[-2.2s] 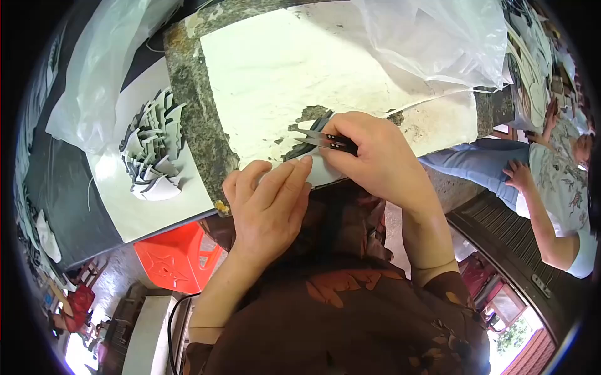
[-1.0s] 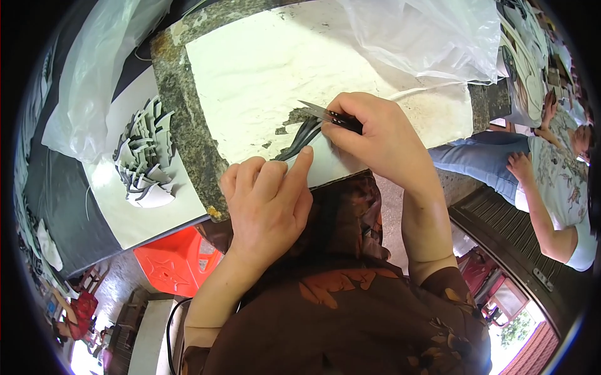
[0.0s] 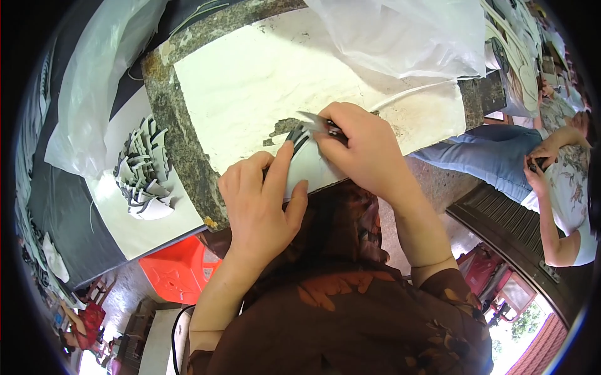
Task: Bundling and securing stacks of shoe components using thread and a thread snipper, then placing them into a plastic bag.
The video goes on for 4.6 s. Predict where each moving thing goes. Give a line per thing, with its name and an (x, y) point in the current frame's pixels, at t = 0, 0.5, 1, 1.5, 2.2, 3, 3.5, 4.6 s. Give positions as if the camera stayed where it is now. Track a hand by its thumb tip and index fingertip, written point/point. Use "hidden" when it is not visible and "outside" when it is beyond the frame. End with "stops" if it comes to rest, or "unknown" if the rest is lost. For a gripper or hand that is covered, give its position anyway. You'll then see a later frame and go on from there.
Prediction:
black thread snips: (325, 127) (341, 139) (359, 139) (327, 151) (317, 149) (313, 171) (315, 222) (320, 195)
thin white tape strip: (399, 97) (410, 106) (416, 99) (404, 102) (407, 105) (368, 124) (385, 141) (385, 138)
pale shoe piece with black trim: (306, 164) (308, 175) (287, 195) (277, 197) (286, 199) (159, 198) (153, 211) (153, 211)
left hand: (293, 184)/(293, 146) (300, 189)/(295, 157) (308, 162)/(307, 158) (285, 163)/(289, 154) (291, 167)/(294, 151) (185, 219)/(178, 203) (286, 198)/(283, 169) (291, 210)/(287, 207)
right hand: (322, 134)/(329, 124) (326, 161)/(327, 150) (347, 146)/(334, 139) (340, 152)/(320, 140) (315, 145)/(307, 164) (300, 181)/(292, 179) (322, 225)/(303, 216) (314, 209)/(309, 199)

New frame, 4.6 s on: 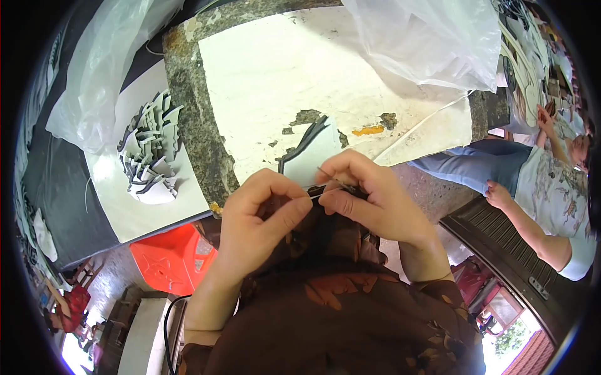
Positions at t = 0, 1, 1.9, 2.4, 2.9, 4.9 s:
black thread snips: (334, 188) (314, 149) (315, 146) (321, 138) (330, 135) (337, 114)
thin white tape strip: (402, 139) (402, 116) (405, 115) (409, 112) (411, 113) (404, 95)
pale shoe piece with black trim: (312, 155) (302, 167) (305, 168) (310, 167) (314, 165) (324, 157)
right hand: (327, 202)/(323, 192) (307, 158)/(316, 152) (312, 154)/(318, 148) (319, 147)/(325, 139) (323, 144)/(332, 134) (328, 125)/(338, 117)

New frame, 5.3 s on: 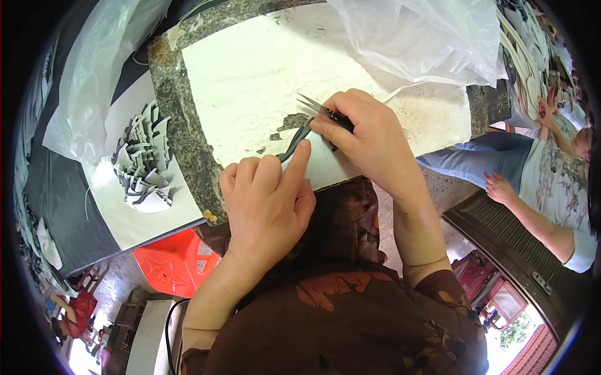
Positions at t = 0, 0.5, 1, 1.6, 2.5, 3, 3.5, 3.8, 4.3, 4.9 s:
black thread snips: (328, 112) (328, 114) (344, 126) (343, 162) (316, 158) (312, 149) (342, 177) (322, 234) (333, 198) (307, 150)
thin white tape strip: (399, 91) (401, 92) (416, 99) (411, 105) (408, 116) (416, 112) (399, 131) (387, 155) (402, 146) (364, 107)
pale shoe piece with black trim: (318, 160) (316, 159) (306, 164) (278, 202) (288, 202) (296, 201) (149, 203) stops
pale shoe piece with black trim: hidden hidden hidden (308, 163) (308, 163) (308, 163) (308, 163) (308, 163) (308, 163) (290, 169)
left hand: (298, 181)/(306, 145) (298, 183)/(306, 136) (297, 184)/(292, 146) (295, 161)/(297, 165) (290, 161)/(293, 154) (296, 162)/(300, 153) (145, 195)/(126, 176) (259, 214)/(260, 178) (291, 217)/(291, 215) (287, 207)/(290, 185)
right hand: (321, 126)/(333, 118) (327, 125)/(339, 117) (327, 145)/(333, 132) (358, 162)/(335, 149) (329, 167)/(317, 154) (324, 160)/(312, 165) (323, 188)/(317, 178) (315, 234)/(302, 229) (310, 223)/(312, 213) (300, 161)/(308, 157)

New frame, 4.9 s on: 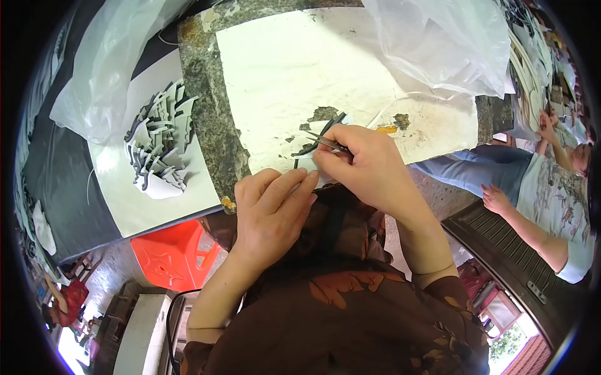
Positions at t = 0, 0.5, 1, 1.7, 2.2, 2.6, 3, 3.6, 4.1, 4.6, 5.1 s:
black thread snips: (331, 143) (331, 141) (351, 134) (353, 128) (353, 112) (358, 113) (372, 123) (389, 145) (355, 152) (341, 143) (331, 138)
thin white tape strip: (387, 107) (388, 103) (390, 94) (395, 91) (401, 86) (404, 86) (417, 94) (434, 108) (421, 112) (419, 110) (419, 105)
pale shoe piece with black trim: (313, 161) (316, 163) (326, 160) (330, 159) (339, 155) (343, 153) (338, 157) (314, 186) (314, 183) (304, 169) (307, 166)
left hand: (306, 199)/(313, 177) (305, 196)/(311, 174) (311, 188)/(314, 163) (318, 186)/(314, 154) (321, 176)/(325, 147) (319, 175)/(329, 142) (318, 176)/(313, 141) (324, 164)/(316, 166) (318, 158)/(313, 158) (306, 144)/(304, 147) (306, 140)/(305, 139)
right hand: (324, 154)/(331, 151) (325, 149)/(333, 148) (340, 138)/(344, 133) (337, 134)/(346, 128) (346, 120)/(354, 120) (349, 120)/(360, 120) (354, 135)/(354, 128) (374, 154)/(364, 144) (375, 158)/(358, 142) (355, 153)/(343, 139) (343, 141)/(330, 138)

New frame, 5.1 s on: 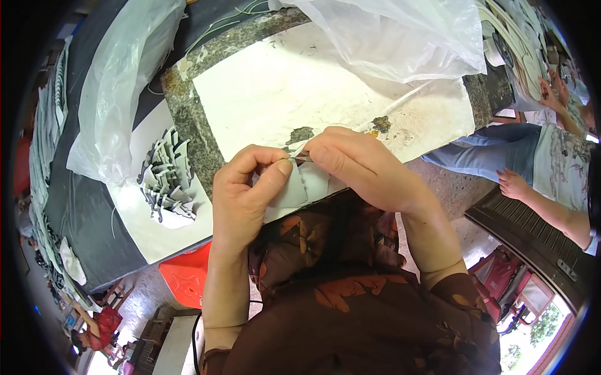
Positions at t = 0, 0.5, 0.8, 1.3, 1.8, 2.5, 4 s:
black thread snips: (306, 157) (298, 142) (310, 144) (311, 134) (318, 157) (358, 148) (297, 177)
thin white tape strip: (390, 106) (382, 108) (383, 107) (385, 102) (373, 117) (377, 105) (388, 119)
pale shoe piece with black trim: (289, 187) (289, 186) (291, 186) (290, 187) (226, 215) (177, 217) (177, 217)
pale shoe piece with black trim: (317, 181) (317, 181) (317, 181) (317, 181) (317, 181) (317, 181) (296, 184)
left hand: (285, 164)/(285, 162) (280, 162)/(280, 161) (286, 161)/(283, 158) (284, 163)/(283, 156) (197, 191)/(200, 189) (249, 216)/(244, 198) (290, 213)/(286, 194)
right hand: (315, 159)/(308, 157) (305, 147)/(299, 168) (291, 152)/(300, 169) (298, 155)/(299, 163) (303, 184)/(293, 161) (342, 162)/(331, 160) (292, 186)/(297, 177)

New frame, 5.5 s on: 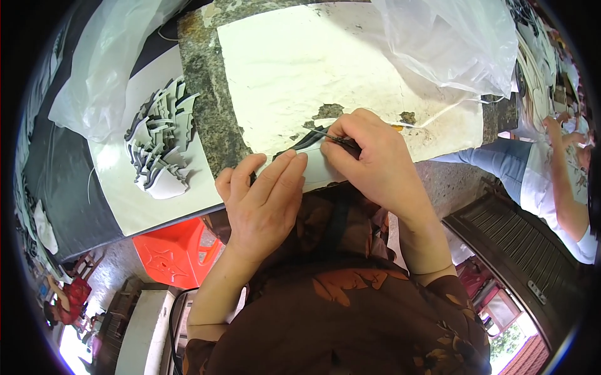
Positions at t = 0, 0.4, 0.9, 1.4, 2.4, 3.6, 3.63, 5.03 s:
black thread snips: (338, 141) (338, 138) (343, 130) (353, 114) hidden (318, 141) (318, 141) (364, 131)
thin white tape strip: (434, 117) (435, 116) (437, 115) (440, 111) (437, 96) (449, 95) (449, 94) (469, 105)
pale shoe piece with black trim: (315, 161) (317, 160) (321, 159) (329, 155) (308, 158) (301, 163) (301, 162) (324, 151)
left hand: (294, 178)/(299, 159) (297, 179)/(301, 155) (301, 178)/(304, 153) (310, 173)/(312, 148) (299, 170)/(295, 134) (310, 177)/(290, 134) (310, 177)/(290, 135) (293, 155)/(283, 128)
right hand: (331, 146)/(339, 141) (330, 145)/(340, 139) (338, 139)/(345, 133) (347, 123)/(357, 120) (318, 122)/(324, 116) (323, 152)/(324, 130) (324, 153)/(323, 130) (352, 148)/(356, 136)

